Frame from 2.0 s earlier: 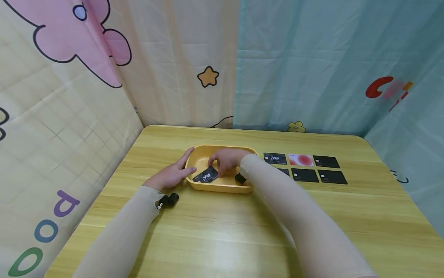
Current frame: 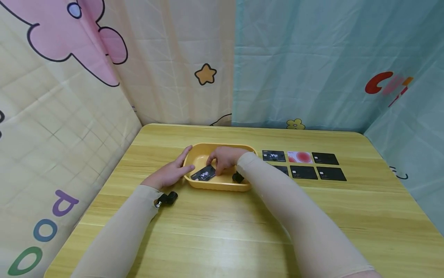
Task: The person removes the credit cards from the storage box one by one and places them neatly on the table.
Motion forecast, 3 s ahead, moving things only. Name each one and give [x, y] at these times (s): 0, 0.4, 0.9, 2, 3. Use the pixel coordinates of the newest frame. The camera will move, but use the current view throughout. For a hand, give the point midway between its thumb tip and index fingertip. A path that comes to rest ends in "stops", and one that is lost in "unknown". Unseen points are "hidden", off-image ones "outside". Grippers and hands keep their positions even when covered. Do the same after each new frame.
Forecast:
black VIP card: [203, 174] [203, 174] [203, 174] [203, 171] [225, 152]
right hand: [209, 172] [209, 172] [209, 172] [210, 168] [233, 150]

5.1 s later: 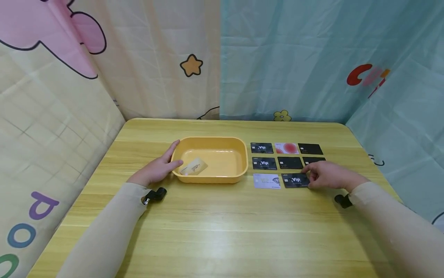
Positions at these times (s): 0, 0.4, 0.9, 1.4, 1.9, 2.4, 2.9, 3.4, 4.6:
right hand: [305, 182] [304, 183] [304, 183] [304, 183] [304, 183] [304, 183] [304, 183] [304, 183] [256, 145]

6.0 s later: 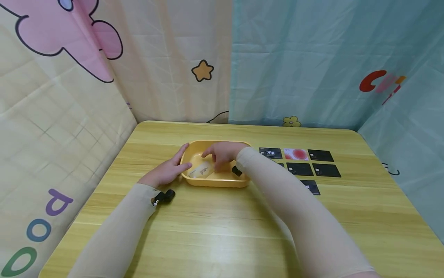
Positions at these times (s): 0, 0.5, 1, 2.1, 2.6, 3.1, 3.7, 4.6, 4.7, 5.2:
gold VIP card: [202, 170] [202, 170] [202, 170] [202, 170] [202, 170] [201, 170] [203, 166] [271, 152] [284, 155] [332, 179]
right hand: [207, 164] [208, 167] [208, 168] [208, 168] [208, 168] [208, 167] [210, 163] [280, 151] [294, 155] [343, 179]

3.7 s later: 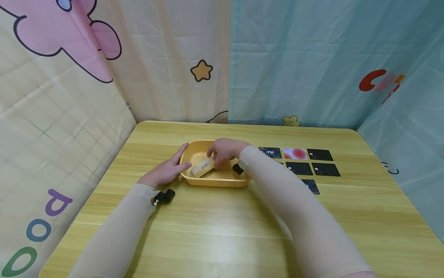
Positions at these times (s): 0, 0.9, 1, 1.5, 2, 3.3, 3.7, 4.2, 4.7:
gold VIP card: [203, 166] [270, 152] [283, 155] [332, 178] [337, 186] [353, 275] [344, 230] [343, 203] [338, 191]
right hand: [210, 163] [279, 151] [293, 155] [342, 178] [348, 186] [360, 258] [349, 221] [341, 195] [340, 190]

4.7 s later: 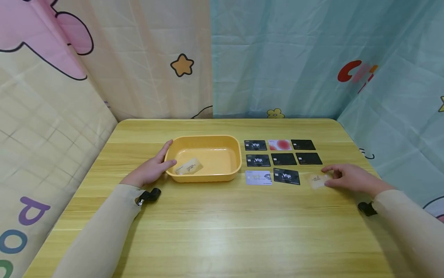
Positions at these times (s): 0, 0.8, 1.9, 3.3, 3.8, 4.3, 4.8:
right hand: [322, 179] [316, 175] [285, 168] [194, 165] [196, 165] [195, 163] [194, 160]

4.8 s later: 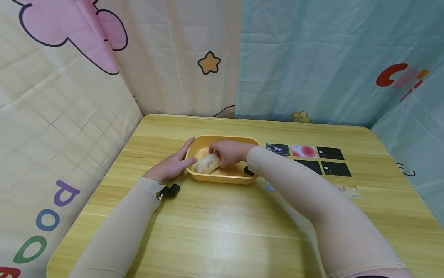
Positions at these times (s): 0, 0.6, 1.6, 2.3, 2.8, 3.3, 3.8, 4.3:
gold VIP card: [207, 164] [246, 121] [277, 135] stops
right hand: [214, 159] [254, 122] [283, 136] stops

